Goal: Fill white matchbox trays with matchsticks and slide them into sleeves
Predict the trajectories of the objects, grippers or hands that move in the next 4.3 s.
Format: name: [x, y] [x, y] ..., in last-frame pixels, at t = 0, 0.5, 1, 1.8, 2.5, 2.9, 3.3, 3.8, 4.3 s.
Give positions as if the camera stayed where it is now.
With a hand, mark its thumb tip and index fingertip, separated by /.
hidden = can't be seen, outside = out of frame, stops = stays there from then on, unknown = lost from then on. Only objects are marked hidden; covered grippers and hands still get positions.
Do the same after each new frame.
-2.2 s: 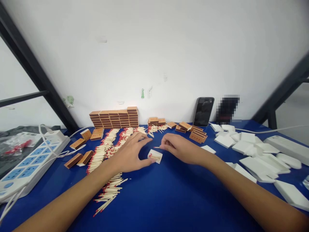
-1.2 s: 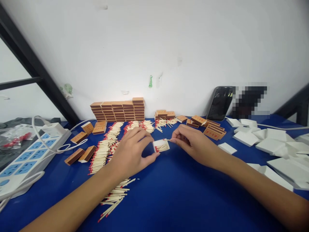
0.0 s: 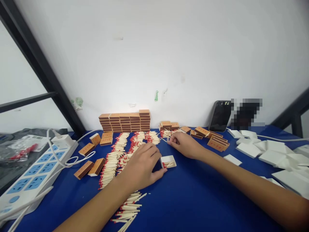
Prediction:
white matchbox tray: [168, 162] [170, 164] [166, 159] [163, 157] [168, 161] [168, 160] [167, 161] [165, 160] [164, 159]
red-tipped matchstick: [165, 140] [165, 139] [165, 154] [166, 159] hidden hidden hidden hidden hidden
small bunch of red-tipped matchsticks: hidden hidden hidden hidden hidden [166, 134] [167, 139] [169, 146] [168, 145]
right hand: [168, 141]/[172, 144] [167, 140]/[171, 142] [169, 152]/[171, 155] [174, 158]/[176, 158] [170, 138]/[169, 138] [165, 138]/[166, 140] [171, 137]/[172, 141] [172, 145]/[174, 147] [172, 145]/[174, 148]

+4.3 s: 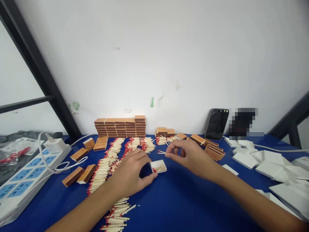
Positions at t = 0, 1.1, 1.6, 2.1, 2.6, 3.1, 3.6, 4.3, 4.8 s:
small bunch of red-tipped matchsticks: [162, 153] [163, 155] [160, 159] [159, 162] [160, 164] stops
right hand: [166, 153]/[168, 156] [167, 152]/[168, 158] [163, 156]/[162, 160] [163, 159]/[160, 164] [166, 160]/[164, 165] [163, 162]/[162, 166] stops

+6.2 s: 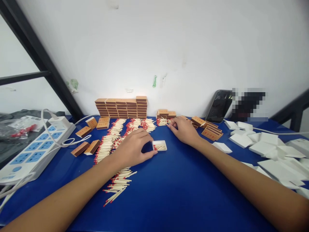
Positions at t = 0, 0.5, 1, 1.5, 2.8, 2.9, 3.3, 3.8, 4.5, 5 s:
red-tipped matchstick: hidden [171, 125] [169, 133] stops
right hand: [170, 125]/[171, 127] [174, 126]/[176, 128] [172, 132]/[176, 135] [181, 142]/[183, 141] [167, 131]/[172, 134] [165, 127]/[170, 131] [171, 126]/[175, 131] [174, 127]/[172, 127] [170, 136]/[175, 134] [175, 131]/[177, 134]

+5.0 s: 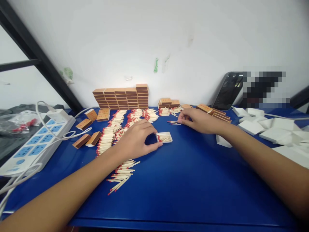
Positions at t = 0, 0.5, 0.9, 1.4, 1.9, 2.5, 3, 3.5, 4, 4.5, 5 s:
red-tipped matchstick: [175, 124] [175, 125] [164, 133] hidden hidden hidden hidden hidden hidden hidden hidden
small bunch of red-tipped matchsticks: hidden hidden hidden [175, 116] [174, 117] [165, 133] hidden hidden hidden hidden hidden
small bunch of red-tipped matchsticks: hidden hidden hidden hidden hidden hidden [165, 118] [163, 121] [171, 125] [170, 128] [172, 125]
right hand: [178, 120]/[181, 122] [178, 126]/[182, 126] [170, 132]/[173, 134] [179, 115]/[181, 115] [178, 116]/[181, 119] [167, 133]/[171, 136] [169, 119]/[171, 119] [167, 120]/[169, 122] [175, 122]/[179, 125] [172, 129]/[178, 130] [177, 126]/[178, 129]

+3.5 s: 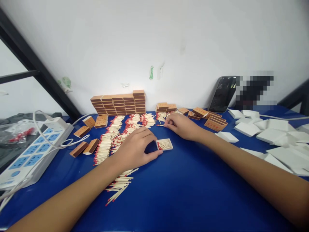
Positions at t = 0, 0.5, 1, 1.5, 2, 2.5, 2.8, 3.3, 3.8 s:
white matchbox tray: [165, 145] [163, 143] [165, 146] [165, 147] [165, 146] [163, 142] stops
small bunch of red-tipped matchsticks: [161, 126] [169, 130] [168, 133] [169, 130] [168, 136] [167, 126] [163, 129] [159, 139] [161, 140]
left hand: [162, 151]/[158, 143] [160, 149]/[156, 143] [163, 152]/[158, 147] [163, 153]/[158, 147] [163, 152]/[159, 147] [161, 148]/[156, 143] stops
right hand: [165, 125]/[167, 127] [172, 127]/[177, 130] [170, 134]/[175, 135] [174, 131]/[176, 133] [172, 135]/[172, 136] [171, 125]/[174, 128] [166, 129]/[169, 131] [165, 139]/[165, 141] [165, 139]/[166, 141]

